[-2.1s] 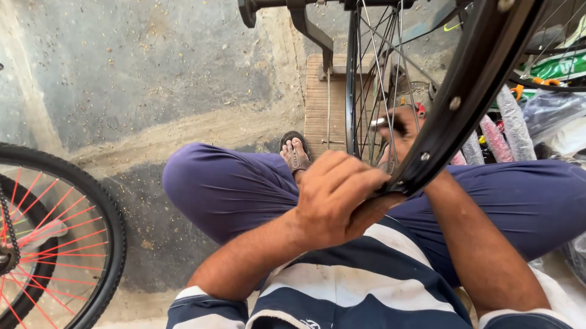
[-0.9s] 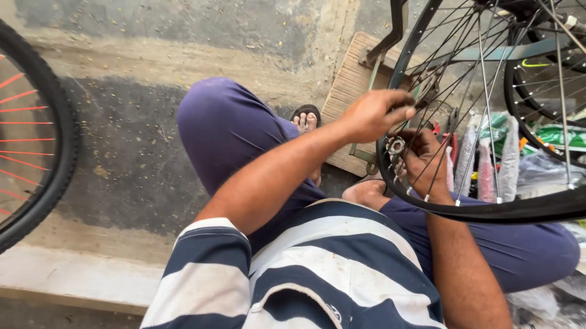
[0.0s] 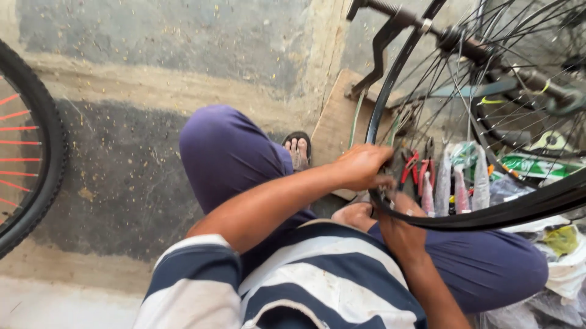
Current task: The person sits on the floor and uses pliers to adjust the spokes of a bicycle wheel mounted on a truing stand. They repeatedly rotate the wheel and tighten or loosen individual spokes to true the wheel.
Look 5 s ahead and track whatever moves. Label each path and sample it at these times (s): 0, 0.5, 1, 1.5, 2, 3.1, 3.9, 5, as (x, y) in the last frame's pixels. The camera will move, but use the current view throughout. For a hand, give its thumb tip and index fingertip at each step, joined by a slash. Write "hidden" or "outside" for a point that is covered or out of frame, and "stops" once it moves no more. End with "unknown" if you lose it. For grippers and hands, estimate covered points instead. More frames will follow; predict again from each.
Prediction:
black spoked bicycle wheel without tire: (481, 78) (479, 78) (474, 95) (475, 87) (484, 76) (471, 112) (472, 110) (467, 110)
small round metal spoke wrench: (386, 183) (404, 193) (383, 181) (386, 177) (388, 188) (377, 171) (383, 169) (390, 173)
left hand: (391, 180)/(390, 163) (399, 190)/(414, 179) (385, 191)/(388, 173) (399, 188)/(381, 165) (392, 201)/(396, 184) (399, 151)/(397, 124) (403, 157)/(396, 129) (394, 140)/(396, 104)
right hand: (376, 199)/(381, 195) (409, 219)/(418, 212) (409, 223)/(419, 218) (399, 217)/(408, 215) (428, 220)/(428, 206) (384, 179)/(376, 162) (372, 173)/(387, 161) (395, 167)/(392, 154)

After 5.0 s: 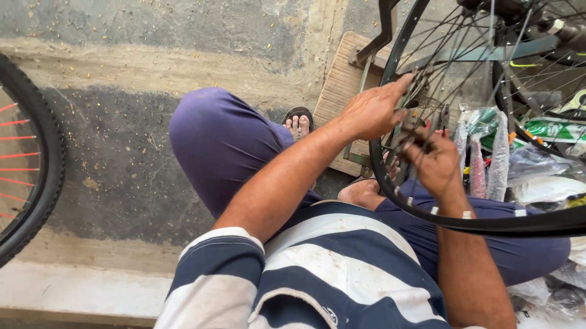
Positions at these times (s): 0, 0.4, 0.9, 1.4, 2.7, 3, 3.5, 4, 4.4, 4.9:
black spoked bicycle wheel without tire: (490, 73) (497, 77) (506, 55) (496, 61) (490, 64) (511, 6) outside outside outside (520, 2)
small round metal spoke wrench: (399, 149) (380, 146) (386, 156) (380, 150) (387, 139) (390, 140) (394, 141) (398, 143) (391, 148) (399, 146)
left hand: (405, 111)/(407, 70) (402, 105)/(408, 62) (402, 117)/(405, 76) (403, 108)/(399, 76) (412, 114)/(412, 74) (414, 115)/(412, 72) (416, 113)/(406, 77) (444, 94)/(425, 92) (431, 105)/(423, 93) (444, 99)/(431, 95)
right hand: (405, 143)/(402, 128) (386, 152)/(382, 138) (379, 160)/(384, 148) (371, 158)/(376, 145) (389, 140)/(389, 130) (383, 139)/(383, 127) (361, 129)/(389, 101) (393, 123)/(397, 101) (399, 127)/(396, 107) (402, 139)/(396, 116)

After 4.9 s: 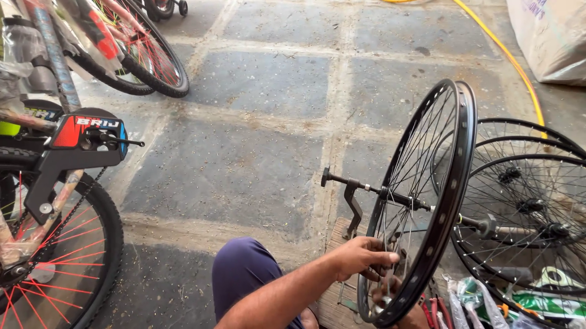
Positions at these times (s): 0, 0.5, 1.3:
black spoked bicycle wheel without tire: (417, 203) (433, 209) (425, 228)
left hand: (395, 255)/(393, 256) (380, 252)/(387, 257) (382, 276)/(384, 270)
right hand: (379, 289)/(374, 273) (371, 305)/(369, 283) (373, 304)/(372, 293)

